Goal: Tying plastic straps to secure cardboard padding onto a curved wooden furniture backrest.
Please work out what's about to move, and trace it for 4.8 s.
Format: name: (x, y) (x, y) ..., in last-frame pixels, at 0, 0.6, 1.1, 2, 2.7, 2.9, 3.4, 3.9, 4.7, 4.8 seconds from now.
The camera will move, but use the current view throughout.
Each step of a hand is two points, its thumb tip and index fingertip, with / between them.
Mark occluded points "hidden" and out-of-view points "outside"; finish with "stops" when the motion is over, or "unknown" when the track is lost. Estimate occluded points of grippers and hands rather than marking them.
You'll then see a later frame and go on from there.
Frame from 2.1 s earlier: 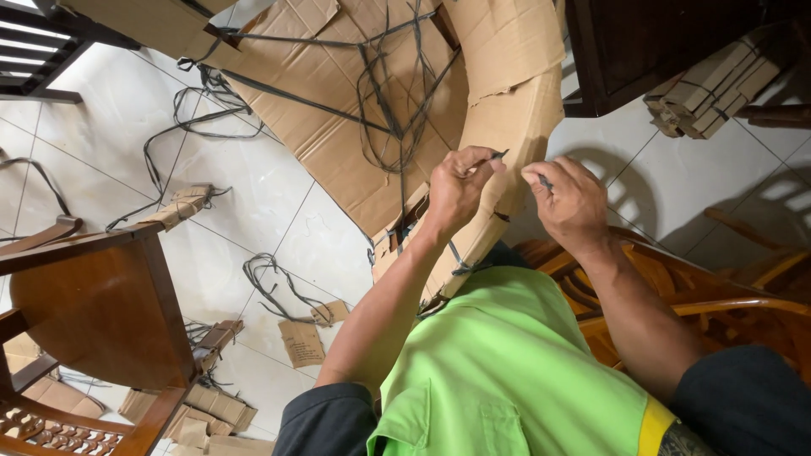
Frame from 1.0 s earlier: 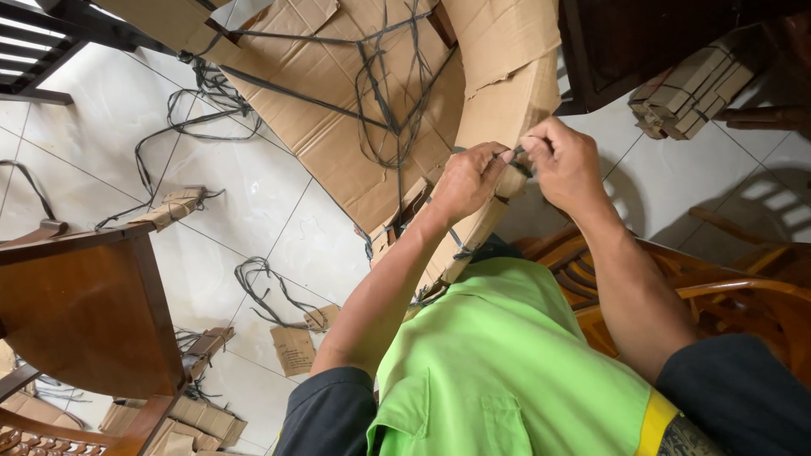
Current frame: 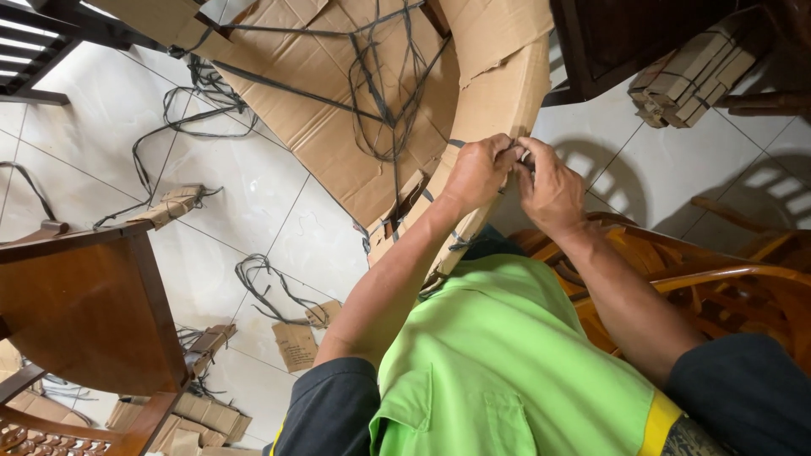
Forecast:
short black plastic strap: (520, 151) (505, 162) (503, 163) (512, 173) (523, 160) (511, 155) (504, 154) (516, 144) (527, 157) (525, 154)
left hand: (518, 154)/(513, 163) (493, 158)/(489, 143) (503, 174)/(495, 175) (511, 185)/(509, 186) (525, 146)/(529, 147) (483, 144)/(490, 145) (454, 156)/(469, 148) (516, 148)/(521, 152) (533, 170)/(519, 167) (530, 167)/(517, 167)
right hand: (517, 167)/(522, 139) (513, 168)/(508, 167) (513, 163)/(506, 170) (528, 178)/(527, 179) (523, 166)/(523, 176) (519, 163)/(521, 172) (511, 166)/(511, 175) (522, 162)/(522, 173) (535, 159)/(536, 164) (533, 155)/(536, 159)

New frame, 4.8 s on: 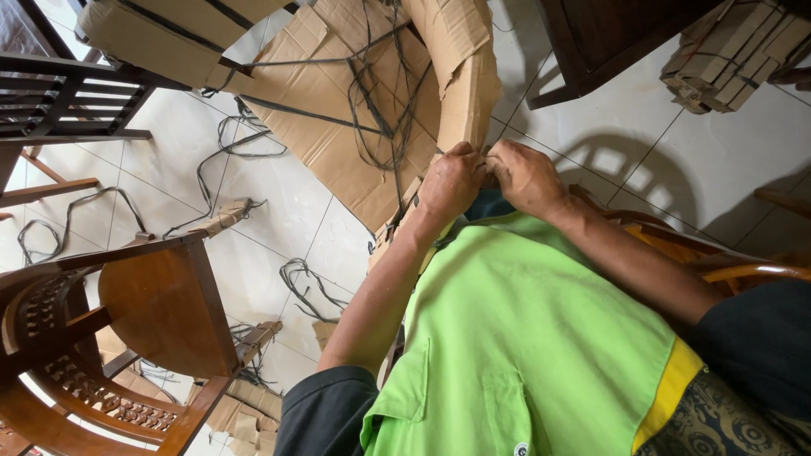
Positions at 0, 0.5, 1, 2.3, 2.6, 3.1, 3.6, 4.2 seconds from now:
short black plastic strap: (483, 160) (476, 158) (473, 165) (480, 163) (478, 163) (475, 169) (472, 170) (447, 163)
left hand: (487, 171)/(477, 172) (473, 159)/(473, 157) (462, 171)/(458, 149) (475, 177)/(456, 149) (474, 177)/(454, 150) (464, 176)/(456, 163) (455, 186)/(450, 178) (461, 242)/(436, 201)
right hand: (489, 160)/(493, 164) (487, 171)/(484, 167) (484, 172)/(477, 169) (484, 162)/(482, 172) (476, 153)/(478, 169) (481, 152)/(481, 172) (486, 150)/(486, 168) (456, 166)/(488, 141)

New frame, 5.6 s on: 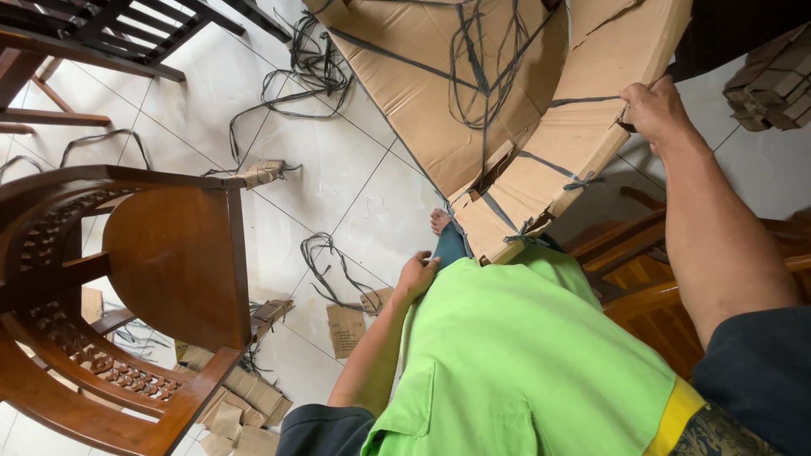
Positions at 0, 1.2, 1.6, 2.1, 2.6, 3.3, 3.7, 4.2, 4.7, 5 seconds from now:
cardboard-wrapped curved chair: (494, 89) (477, 85) (481, 83) (480, 15) (501, 6) (484, 54) (487, 57) (486, 70) (485, 63) (490, 68)
long black plastic strap: (482, 76) (482, 76) (482, 76) (482, 76) (482, 76) (482, 76) (482, 76) (482, 76) (464, 81) (461, 116)
left hand: (438, 256)/(429, 254) (264, 250)/(266, 248) (293, 147)/(299, 148) outside outside outside outside outside outside outside
right hand: (628, 89)/(635, 90) (598, 117)/(665, 108) (608, 116)/(663, 100) (583, 78)/(631, 41) (477, 33)/(489, 26) (408, 75)/(410, 83) (463, 119)/(456, 132) outside (417, 13)/(409, 14) (489, 111)/(494, 105)

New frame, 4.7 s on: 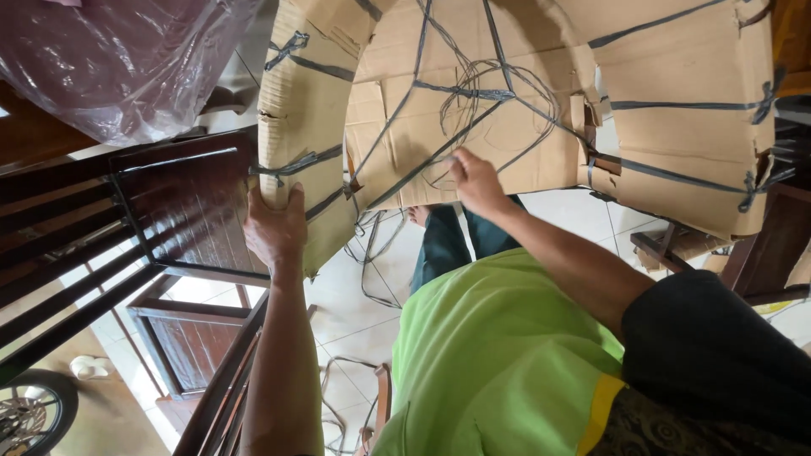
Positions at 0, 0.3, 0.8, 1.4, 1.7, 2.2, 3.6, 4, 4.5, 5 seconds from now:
long black plastic strap: (492, 111) (494, 110) (508, 112) (547, 129) (482, 186) (462, 181) (546, 217) (480, 219) (452, 239) (460, 182)
left hand: (295, 187)/(275, 189) (300, 189)/(277, 191) (303, 188)/(278, 188) (394, 236)/(401, 226) (400, 204)/(414, 202) (320, 234)/(341, 226) (489, 293)/(511, 279) (458, 258)/(485, 246) (421, 266)/(446, 258) (413, 283)/(430, 255)
right hand: (452, 163)/(444, 168) (542, 104)/(540, 96) (552, 95)/(553, 106) (622, 170)/(603, 196) (507, 265)/(504, 284) (552, 242)/(539, 261) (679, 256)/(646, 258) (510, 308)/(504, 316) (497, 314)/(490, 286) (499, 278)/(484, 269)

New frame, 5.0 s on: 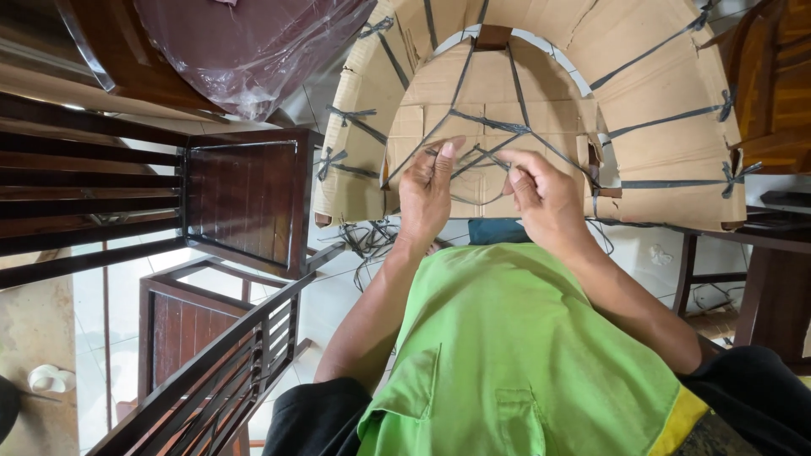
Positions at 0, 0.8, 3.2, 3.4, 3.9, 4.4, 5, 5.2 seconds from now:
long black plastic strap: (482, 158) (492, 185) (566, 169) (536, 173) (462, 123) (514, 184) (681, 148) (742, 145)
left hand: (448, 146)/(462, 137) (477, 176)/(471, 130) (368, 116)/(358, 95) (400, 107)/(393, 90) (463, 111)/(469, 109) (445, 167)/(441, 170) (501, 140)/(493, 153) (572, 118)/(563, 132)
right hand: (515, 171)/(503, 163) (495, 178)/(487, 166) (790, 250)/outside (646, 125)/(666, 129) (472, 125)/(470, 112) (591, 202)/(583, 207) outside outside

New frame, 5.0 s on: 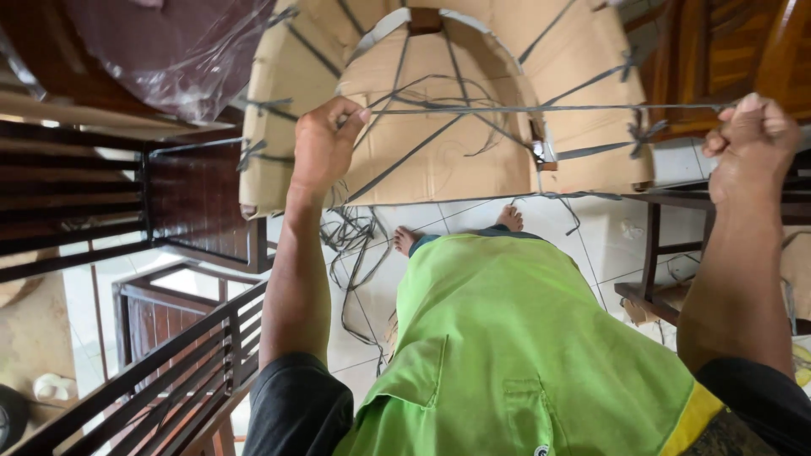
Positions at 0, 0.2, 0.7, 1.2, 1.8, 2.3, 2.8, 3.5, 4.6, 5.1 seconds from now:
long black plastic strap: (545, 109) (605, 101) (576, 29) outside (629, 3) (606, 35) (571, 30) outside outside outside
left hand: (365, 114)/(360, 127) (426, 87)/(423, 101) outside outside outside (494, 100)/(496, 111) (454, 153)/(467, 166) outside outside outside
right hand: (751, 92)/(734, 117) (798, 105)/(777, 129) (747, 116)/(734, 123) (705, 7)/outside (684, 26)/(668, 54) outside outside outside outside unknown

